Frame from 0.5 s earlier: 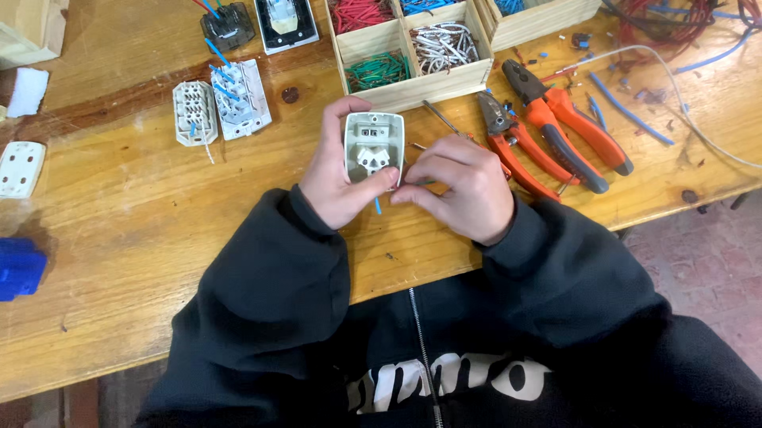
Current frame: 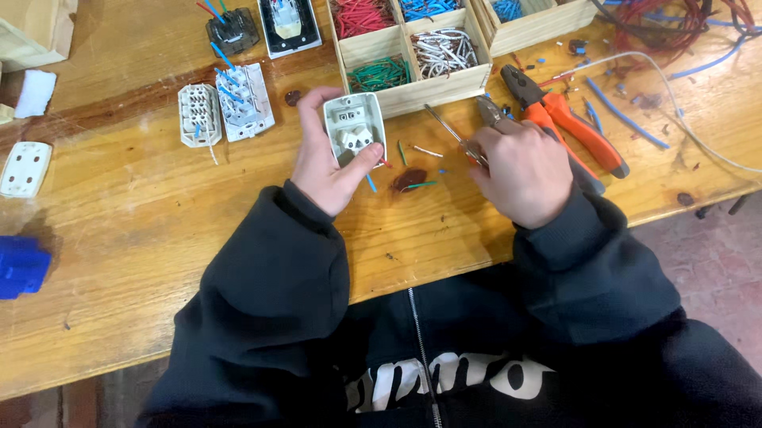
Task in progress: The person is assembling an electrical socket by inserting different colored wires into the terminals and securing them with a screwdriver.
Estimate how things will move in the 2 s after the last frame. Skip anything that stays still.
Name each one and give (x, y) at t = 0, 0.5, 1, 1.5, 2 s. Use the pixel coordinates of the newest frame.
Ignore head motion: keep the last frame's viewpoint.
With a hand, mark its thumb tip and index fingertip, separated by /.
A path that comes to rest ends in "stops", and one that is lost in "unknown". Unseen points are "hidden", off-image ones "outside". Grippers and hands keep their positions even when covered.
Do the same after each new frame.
orange-handled screwdriver: (466, 146) (438, 160) (421, 165) (419, 170) (415, 168)
right hand: (474, 172)/(481, 154) (465, 175)/(447, 148) (438, 176)/(428, 161) (419, 178)/(433, 176) (416, 172)/(419, 163)

